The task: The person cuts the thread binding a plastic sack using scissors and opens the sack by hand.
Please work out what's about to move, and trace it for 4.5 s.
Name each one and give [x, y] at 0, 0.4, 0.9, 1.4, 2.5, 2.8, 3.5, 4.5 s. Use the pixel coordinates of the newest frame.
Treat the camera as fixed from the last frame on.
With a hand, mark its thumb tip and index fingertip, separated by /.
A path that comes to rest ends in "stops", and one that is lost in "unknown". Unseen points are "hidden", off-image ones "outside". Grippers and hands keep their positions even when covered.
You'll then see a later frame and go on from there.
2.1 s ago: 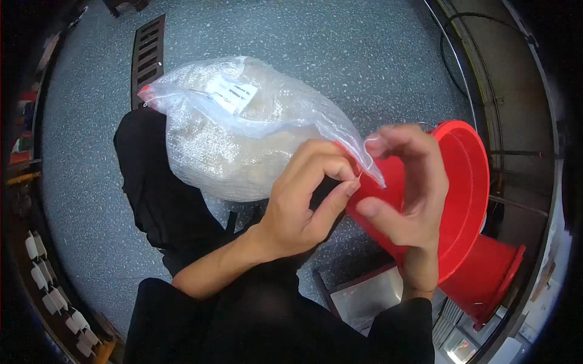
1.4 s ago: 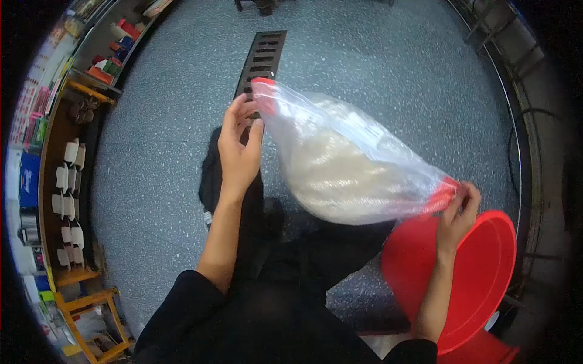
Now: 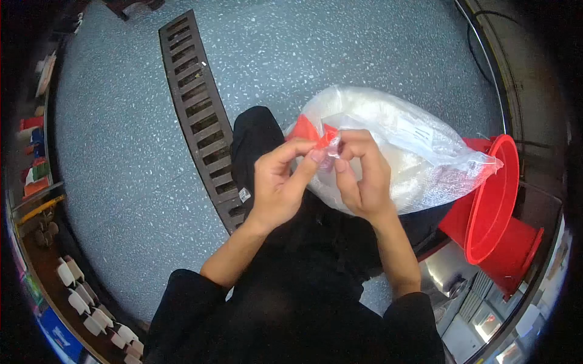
translucent woven plastic sack with red corners: [394, 150] [390, 151] [401, 162] [409, 166] [411, 169] [407, 165] [403, 166] [403, 170]
left hand: [317, 154]/[323, 147] [306, 155]/[315, 155] [316, 171]/[322, 167] [317, 175]/[322, 170] [328, 185]/[331, 176] [321, 185]/[338, 179] [311, 184]/[312, 180] [317, 181]/[324, 178]
right hand: [333, 159]/[340, 152] [327, 157]/[327, 146] [337, 171]/[338, 165] [338, 177]/[345, 170] [333, 181]/[341, 174] stops

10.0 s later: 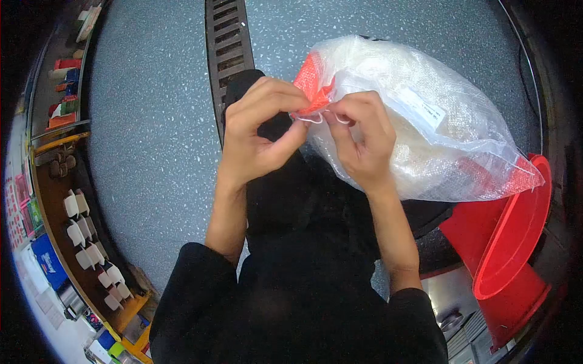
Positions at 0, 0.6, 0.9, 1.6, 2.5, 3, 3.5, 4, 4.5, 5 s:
left hand: [300, 118]/[305, 104] [297, 113]/[294, 100] [305, 117]/[303, 108] [296, 115]/[292, 106] [296, 98]/[300, 89] [299, 97]/[297, 87] [298, 100]/[299, 90] [304, 98]/[301, 88] [301, 102]/[301, 93] [306, 97]/[304, 88]
right hand: [328, 116]/[333, 106] [332, 116]/[335, 102] [326, 117]/[331, 109] [324, 118]/[328, 103] [328, 93]/[324, 77] [328, 98]/[335, 82] [320, 104]/[318, 92] [320, 105]/[321, 93] [322, 107]/[325, 98] [322, 106]/[327, 98]

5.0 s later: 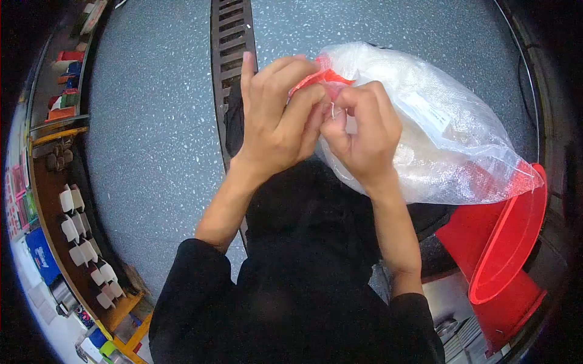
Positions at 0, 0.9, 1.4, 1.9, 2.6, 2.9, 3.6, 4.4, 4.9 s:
translucent woven plastic sack with red corners: [422, 129] [415, 129] [417, 130] [416, 130] [418, 125] [420, 124] [421, 124] [412, 125] [406, 124]
left hand: [318, 100]/[317, 91] [297, 114]/[290, 109] [289, 114]/[287, 110] [304, 117]/[295, 109] [297, 117]/[294, 111] [304, 119]/[301, 116] [305, 125]/[301, 111] [299, 130]/[294, 121] [304, 129]/[294, 126]
right hand: [334, 110]/[340, 102] [329, 98]/[339, 83] [334, 103]/[343, 89] [333, 108]/[342, 96] [333, 108]/[341, 96] [335, 110]/[341, 97] [333, 111]/[337, 92] [335, 122]/[335, 107] [326, 126]/[326, 112]

